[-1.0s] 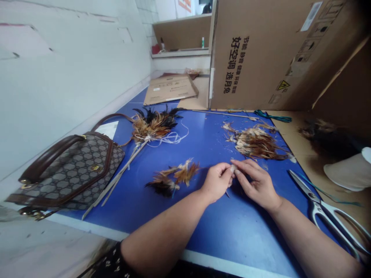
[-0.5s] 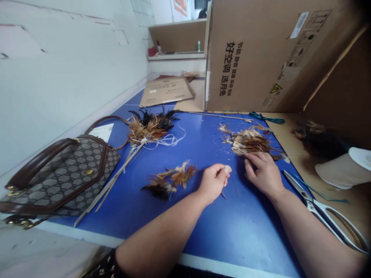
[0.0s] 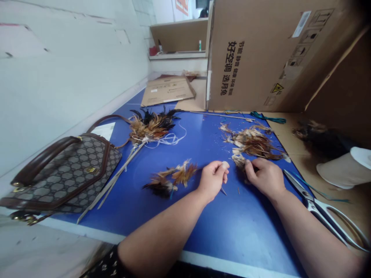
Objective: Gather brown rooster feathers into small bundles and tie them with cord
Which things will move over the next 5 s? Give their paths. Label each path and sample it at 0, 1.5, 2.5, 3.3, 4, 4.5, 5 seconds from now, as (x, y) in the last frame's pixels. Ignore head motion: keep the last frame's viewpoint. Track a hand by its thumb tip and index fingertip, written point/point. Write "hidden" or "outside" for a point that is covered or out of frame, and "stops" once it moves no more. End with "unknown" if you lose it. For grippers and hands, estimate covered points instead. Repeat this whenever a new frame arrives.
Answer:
small brown feather bundle: (224, 170) (218, 165) (228, 169) (222, 169) (211, 162) (224, 171) (227, 174)
left hand: (227, 163)/(228, 170) (220, 158)/(223, 162) (228, 162)/(232, 162) (225, 159)/(227, 161) (211, 151)/(213, 157) (229, 162)/(233, 164) (232, 165)/(235, 169)
right hand: (248, 162)/(253, 172) (247, 158)/(248, 160) (231, 166)/(233, 175) (227, 169)/(227, 173) (234, 170)/(237, 175) (229, 174)/(232, 182) (231, 172)/(232, 187)

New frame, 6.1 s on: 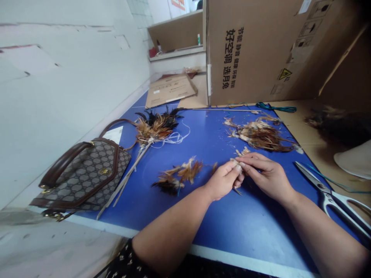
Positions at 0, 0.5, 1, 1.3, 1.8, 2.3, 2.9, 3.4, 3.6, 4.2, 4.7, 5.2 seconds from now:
small brown feather bundle: (237, 173) (239, 177) (237, 175) (243, 185) (236, 170) (227, 164) (224, 164) (232, 166) stops
loose tuft of brown feathers: (243, 152) (243, 152) (243, 152) (243, 152) (243, 152) (249, 162) (250, 158) (257, 156) stops
left hand: (245, 165)/(242, 173) (247, 170)/(246, 179) (248, 169)/(242, 177) (255, 181)/(249, 187) (243, 164)/(242, 172) (232, 155)/(234, 160) (226, 152)/(228, 155) (233, 156)/(234, 158) (235, 158)/(236, 161) (235, 162)/(234, 169) (234, 159)/(233, 168) (239, 161)/(236, 169)
right hand: (242, 165)/(235, 161) (244, 169)/(233, 164) (247, 173)/(236, 162) (250, 178)/(242, 176) (245, 166)/(238, 158) (252, 160)/(247, 157) (245, 159)/(246, 165) (238, 165)/(238, 172) (235, 168)/(237, 176) (238, 166)/(238, 168) (237, 167)/(237, 172) (241, 167)/(238, 164)

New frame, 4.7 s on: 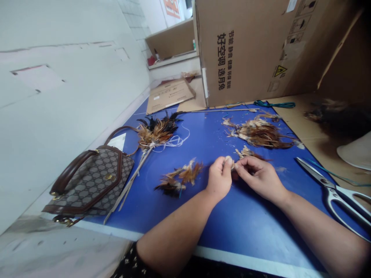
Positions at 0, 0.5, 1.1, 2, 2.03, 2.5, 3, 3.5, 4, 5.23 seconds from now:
small brown feather bundle: (230, 166) (232, 166) (237, 169) (237, 171) (237, 171) (237, 169) (218, 162) (237, 169) (234, 167) (233, 172)
left hand: (232, 158)/(233, 167) (237, 160)/(236, 168) (242, 164)/(241, 171) (243, 165)/(240, 175) (243, 165)/(241, 175) (241, 164)/(240, 173) (219, 151)/(223, 159) (242, 163)/(240, 171) (239, 160)/(238, 171) (241, 164)/(239, 171)
right hand: (236, 166)/(236, 171) (240, 166)/(236, 163) (243, 163)/(236, 159) (243, 163)/(240, 164) (243, 162)/(241, 164) (247, 157)/(246, 161) (259, 151)/(257, 153) (247, 159)/(244, 162) (249, 155)/(249, 163) (243, 168)/(234, 163)

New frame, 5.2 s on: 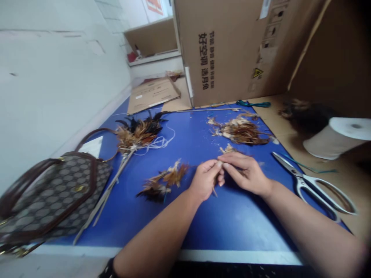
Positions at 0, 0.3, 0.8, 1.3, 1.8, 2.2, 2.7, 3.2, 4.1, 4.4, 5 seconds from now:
small brown feather bundle: (218, 171) (221, 169) (207, 159) (207, 161) (209, 163) (216, 167) (219, 167) (217, 166) (223, 169) (224, 170) (222, 172)
left hand: (225, 162)/(224, 169) (222, 162)/(224, 169) (205, 150)/(207, 152) (206, 150)/(209, 154) (210, 151)/(212, 156) (217, 155)/(220, 160) (220, 159)/(222, 162) (216, 157)/(219, 163) (227, 163)/(227, 169) stops
right hand: (227, 165)/(218, 161) (227, 165)/(219, 159) (273, 138)/(266, 131) (237, 160)/(237, 162) (238, 156)/(240, 161) (234, 163)/(234, 166) (223, 175)/(219, 174) (227, 169)/(225, 164) (229, 168)/(229, 169) (230, 166)/(228, 159) (230, 167)/(224, 161)

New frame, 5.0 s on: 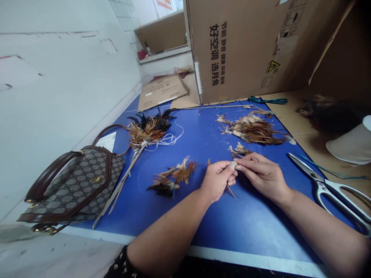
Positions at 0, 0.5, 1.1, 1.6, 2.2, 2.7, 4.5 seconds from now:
small brown feather bundle: (231, 171) (236, 178) (235, 178) (229, 167) (233, 172) (242, 182) (220, 166)
short green cord: (333, 175) (333, 175) (333, 175) (291, 171) (250, 167) (267, 154) hidden
left hand: (238, 164)/(238, 168) (245, 173)/(242, 183) (244, 170)/(238, 176) (236, 161)/(236, 166) (235, 166)/(241, 170) (247, 171)/(248, 179) (221, 153)/(222, 163)
right hand: (240, 167)/(233, 160) (244, 170)/(242, 175) (244, 171)/(235, 165) unknown

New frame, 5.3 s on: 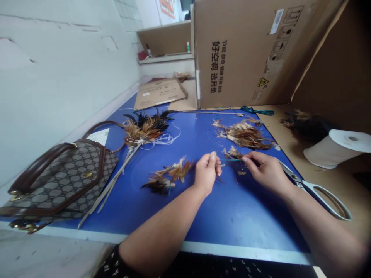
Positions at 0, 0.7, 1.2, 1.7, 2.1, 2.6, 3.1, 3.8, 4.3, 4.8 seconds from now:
small brown feather bundle: (215, 164) (227, 168) (231, 175) (227, 171) (239, 179) (234, 180) (229, 166) (231, 178) (228, 165) (226, 165)
short green cord: (235, 160) (233, 165) (237, 173) (232, 170) (239, 175) (235, 179) (231, 169) (232, 178) (229, 170) (226, 171)
left hand: (215, 151)/(217, 161) (232, 162)/(229, 170) (240, 172)/(235, 180) (224, 172)/(228, 177) (236, 180)/(239, 187) (230, 184)/(233, 189) (230, 165)/(232, 171) (230, 184)/(232, 189) (229, 164)/(230, 168) (229, 163)/(229, 167)
right hand: (244, 158)/(243, 162) (237, 168)/(232, 161) (239, 169)/(239, 174) (237, 173)/(233, 172) (240, 171)/(241, 177) (238, 178)/(241, 186) (233, 172)/(238, 181) (239, 179)/(240, 187) (232, 174)/(236, 182) (230, 174)/(234, 183)

